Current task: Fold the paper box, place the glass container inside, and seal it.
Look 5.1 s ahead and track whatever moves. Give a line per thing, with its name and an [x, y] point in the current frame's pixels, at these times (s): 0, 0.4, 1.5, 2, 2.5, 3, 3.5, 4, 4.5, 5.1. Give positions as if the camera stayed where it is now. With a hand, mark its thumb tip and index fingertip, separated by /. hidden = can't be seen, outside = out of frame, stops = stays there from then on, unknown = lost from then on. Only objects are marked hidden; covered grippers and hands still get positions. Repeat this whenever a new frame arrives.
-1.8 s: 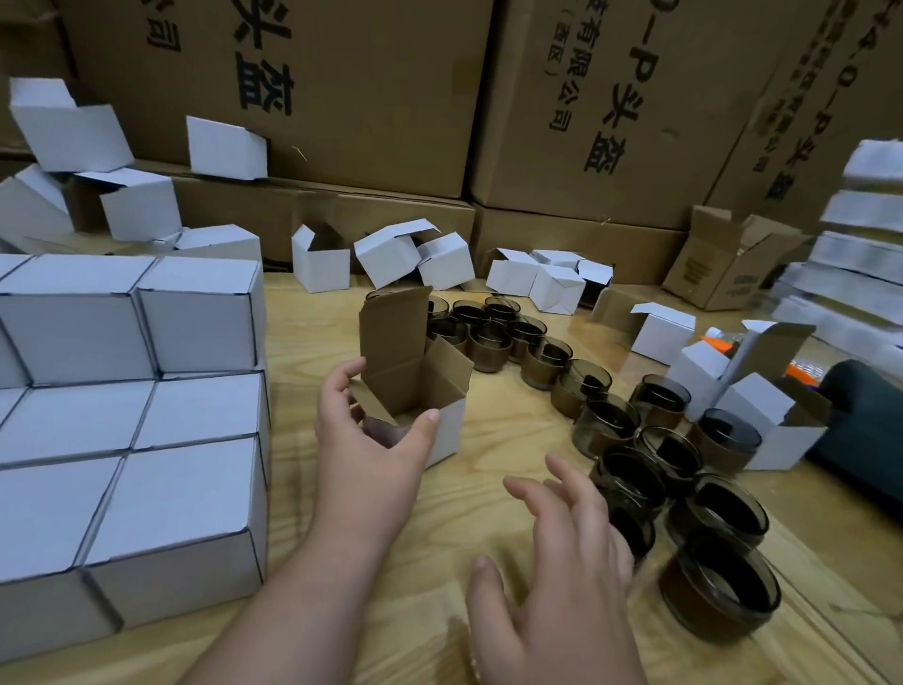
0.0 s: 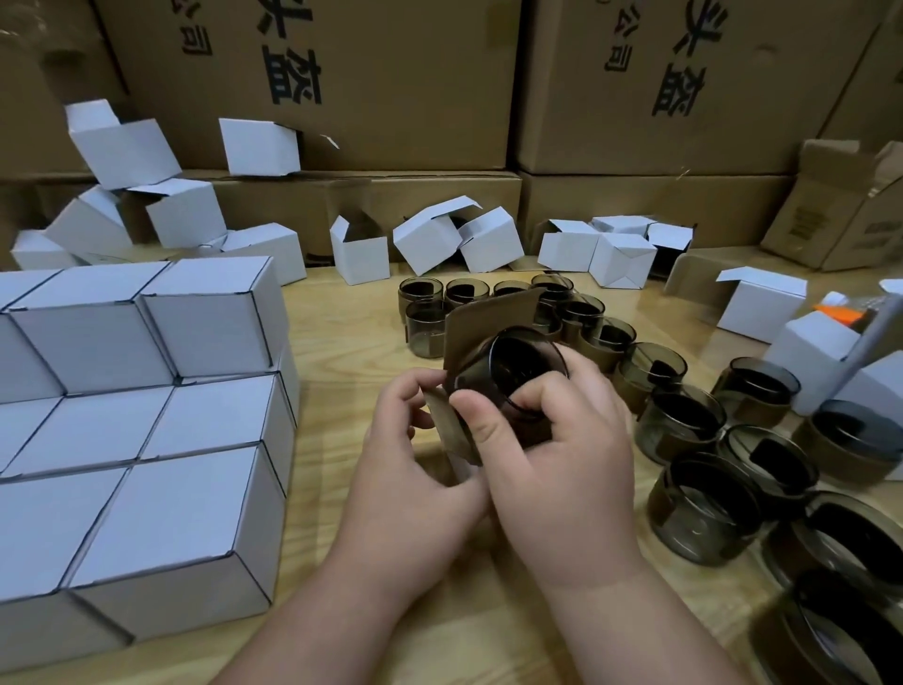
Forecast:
white paper box: [473, 410] [468, 405] [483, 417] [480, 428] [483, 430] [488, 436] [470, 444] [467, 429] [467, 430] [459, 440]
smoked glass cup with brown band: [511, 376] [497, 400] [496, 403] hidden hidden hidden hidden hidden hidden hidden
left hand: [505, 455]/[465, 373] [487, 453]/[452, 375] [504, 452]/[460, 393] [461, 419]/[467, 402] [467, 432]/[430, 349] [468, 438]/[462, 407] [471, 429]/[451, 406] [471, 446]/[463, 433] [479, 439]/[471, 447] [449, 432]/[449, 403]
right hand: [469, 398]/[503, 419] [461, 409]/[499, 445] [518, 407]/[517, 364] [506, 408]/[489, 409] [509, 409]/[522, 386] [578, 389]/[525, 371] [524, 391]/[513, 373] [526, 395]/[508, 390] [521, 388]/[504, 395] [513, 397]/[505, 398]

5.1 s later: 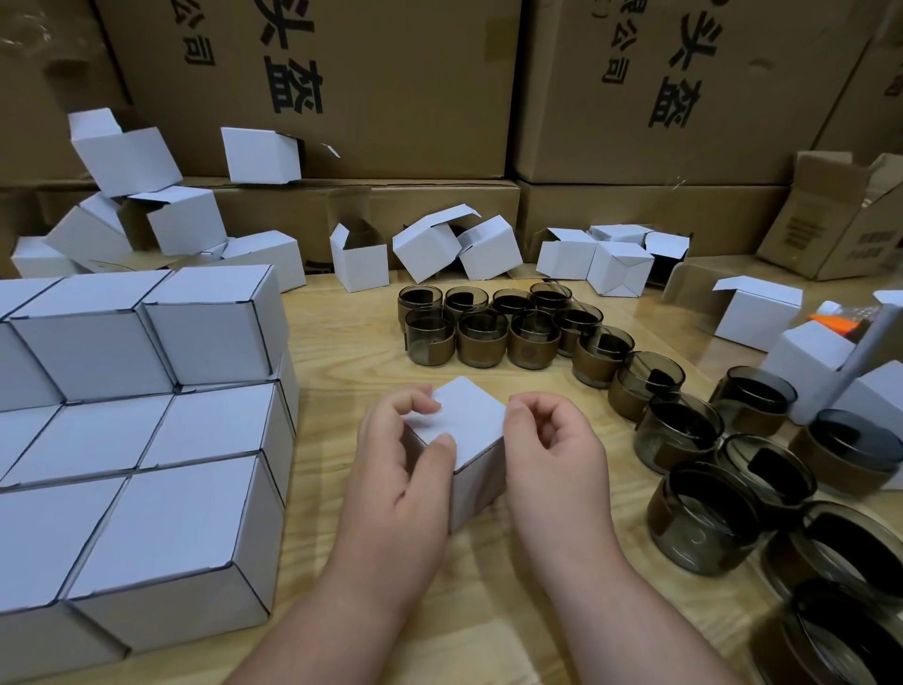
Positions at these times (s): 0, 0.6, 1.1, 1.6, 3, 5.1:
white paper box: [459, 449] [481, 446] [486, 461] hidden hidden [19, 396]
white paper box: [360, 261] [360, 261] [360, 261] [360, 261] [360, 261] [469, 400]
left hand: [449, 442]/[449, 413] [450, 461]/[435, 374] [383, 403]/[407, 364] unknown
right hand: [513, 406]/[504, 407] [491, 420]/[487, 402] [431, 535]/[473, 408] unknown

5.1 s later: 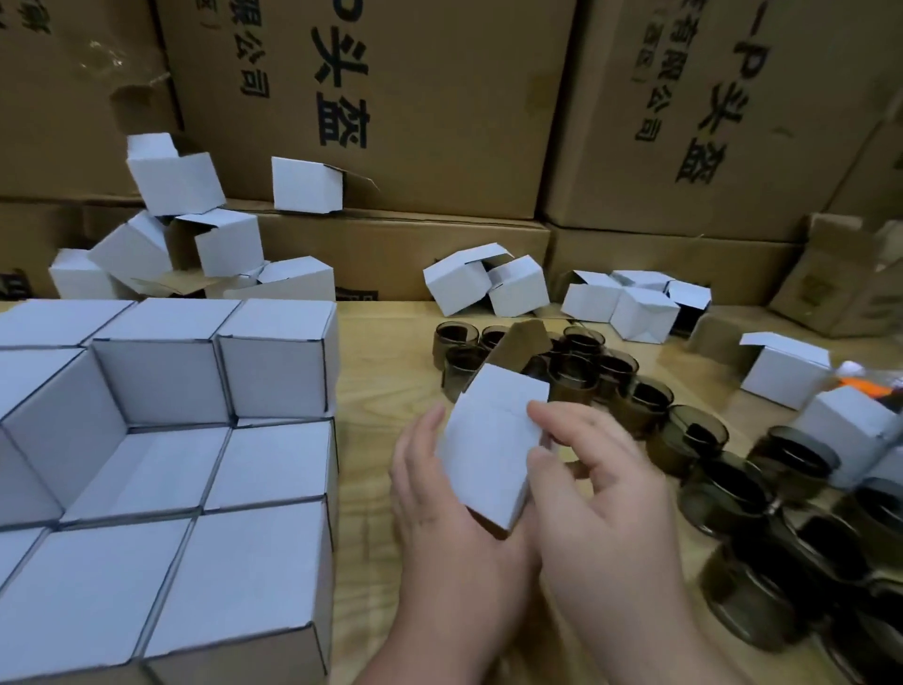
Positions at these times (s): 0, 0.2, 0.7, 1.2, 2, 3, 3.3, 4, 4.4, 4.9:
white paper box: [494, 438] [487, 442] [477, 449] [463, 458] [457, 452] [491, 451] [469, 433] [494, 467] [487, 465] [501, 470]
smoked glass cup with brown band: [866, 653] [866, 653] [866, 653] [866, 653] [866, 653] outside [532, 449] [569, 423] [562, 442] [534, 472]
left hand: [572, 503]/[457, 403] [569, 500]/[463, 416] [517, 496]/[442, 408] [524, 502]/[474, 407] [552, 529]/[495, 430] [559, 520]/[484, 430] [582, 521]/[501, 416] [568, 543]/[500, 439] [575, 548]/[506, 437] [575, 532]/[514, 428]
right hand: [539, 456]/[518, 417] [548, 483]/[537, 411] [550, 440]/[520, 422] [536, 453]/[529, 428] [625, 580]/[640, 488] outside [525, 494]/[558, 481] [547, 452]/[564, 428] [536, 453]/[554, 471] [560, 447]/[604, 390]

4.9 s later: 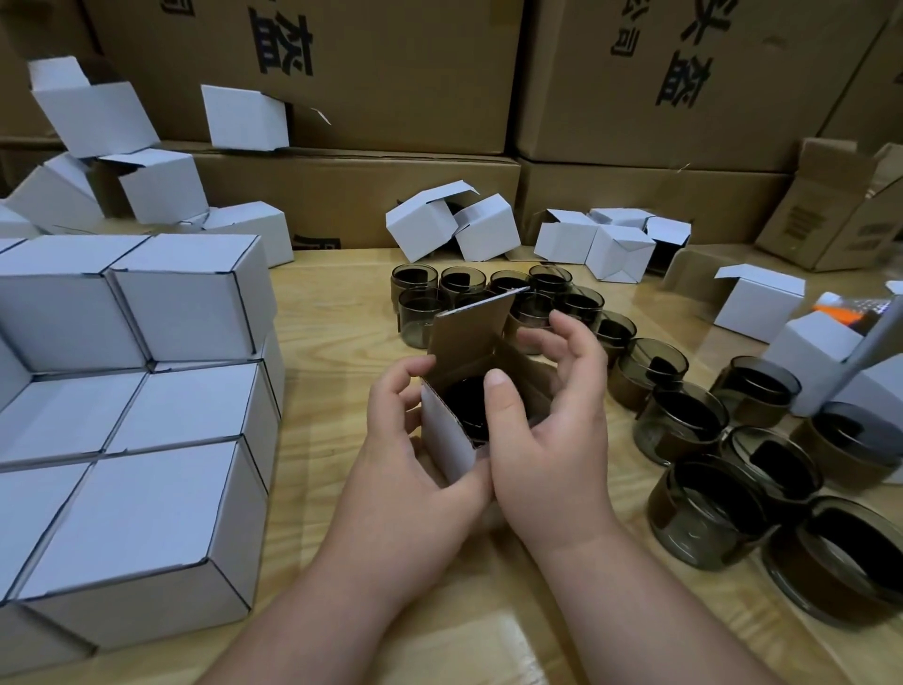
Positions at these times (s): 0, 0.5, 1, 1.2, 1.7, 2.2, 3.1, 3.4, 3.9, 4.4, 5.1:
white paper box: [473, 417] [467, 417] [465, 422] [469, 425] [470, 424] [470, 432] [466, 431] [467, 432] [467, 432] [468, 431] [461, 438]
left hand: [508, 463]/[441, 358] [505, 465]/[491, 369] [484, 444]/[495, 399] [483, 443]/[473, 385] [486, 436]/[440, 352] [456, 415]/[432, 379] [473, 432]/[448, 385] [473, 433]/[447, 388] [472, 432]/[453, 394] [459, 424]/[448, 387] [431, 428]/[435, 380]
right hand: [494, 377]/[541, 315] [515, 375]/[489, 361] [503, 370]/[502, 323] [531, 355]/[502, 332] [528, 354]/[500, 334] [515, 386]/[493, 357] [505, 356]/[488, 360] [491, 376]/[478, 358] [487, 396]/[479, 366] [510, 394]/[479, 364] [433, 474]/[450, 392]

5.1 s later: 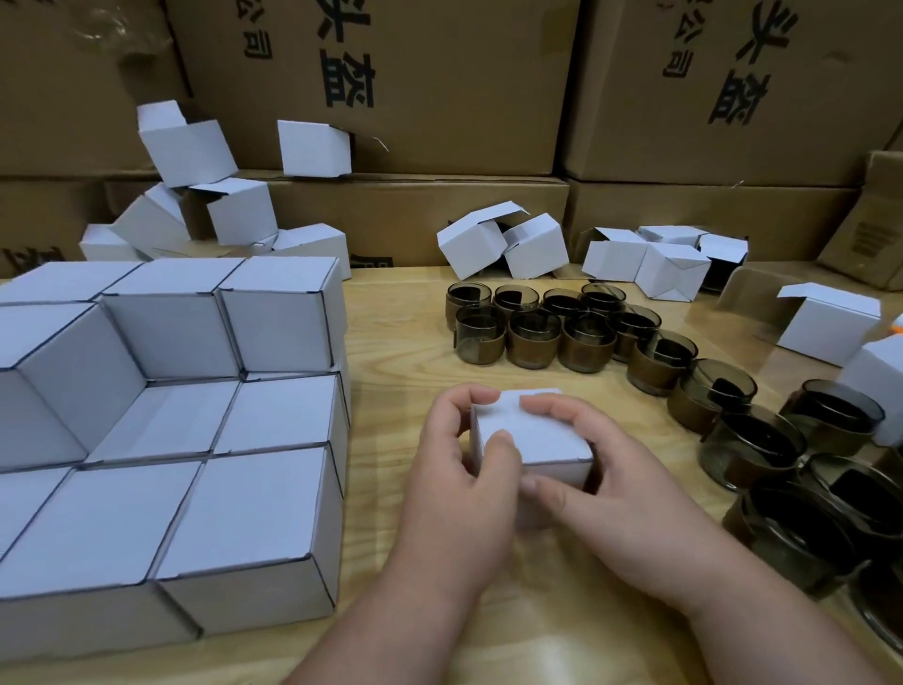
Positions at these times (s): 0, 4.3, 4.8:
white paper box: [531, 452] [144, 383] [144, 383]
white paper box: [313, 246] hidden [519, 415]

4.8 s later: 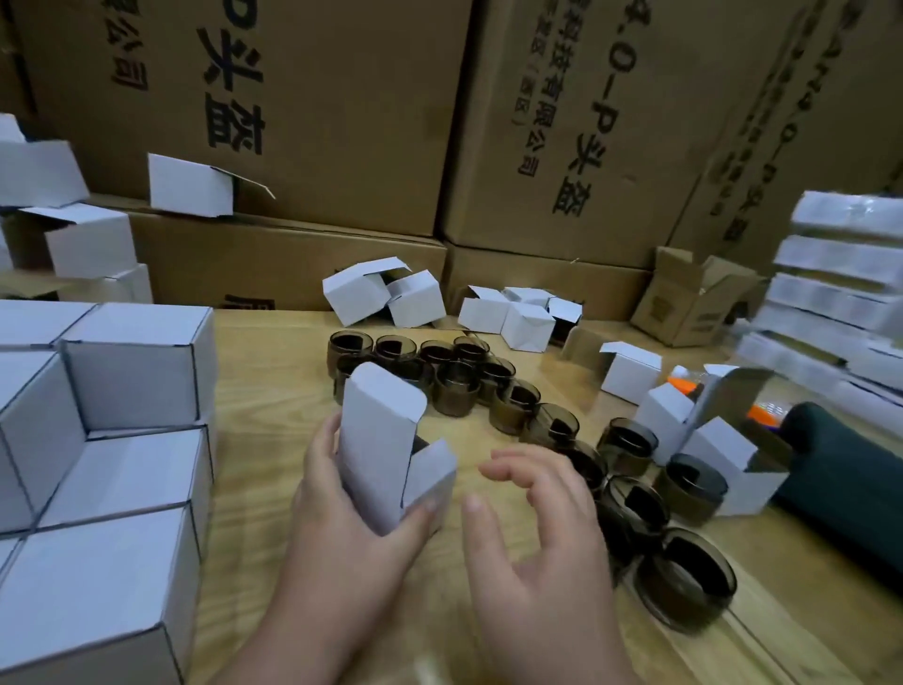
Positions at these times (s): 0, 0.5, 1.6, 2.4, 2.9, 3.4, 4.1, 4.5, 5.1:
white paper box: [395, 459] [386, 470] [427, 519] [430, 510] [432, 511] [430, 510] [433, 512] [433, 509] [420, 509]
smoked glass cup with brown band: hidden [520, 492] [489, 439] [537, 409] [531, 422] [496, 457] [522, 446] [580, 383] [491, 421]
left hand: [457, 509]/[350, 399] [386, 469]/[315, 407] [385, 495]/[334, 449] [430, 496]/[431, 462] [441, 502]/[430, 465] [439, 501]/[428, 462] [441, 502]/[430, 458] [446, 501]/[440, 457] [424, 496]/[412, 469]
right hand: [466, 505]/[469, 481] [472, 536]/[458, 518] [471, 415]/[484, 412] [558, 402]/[558, 385] [510, 405]/[498, 417] [495, 414]/[491, 431] [536, 408]/[522, 434] [556, 400]/[528, 387] [482, 443]/[466, 431]

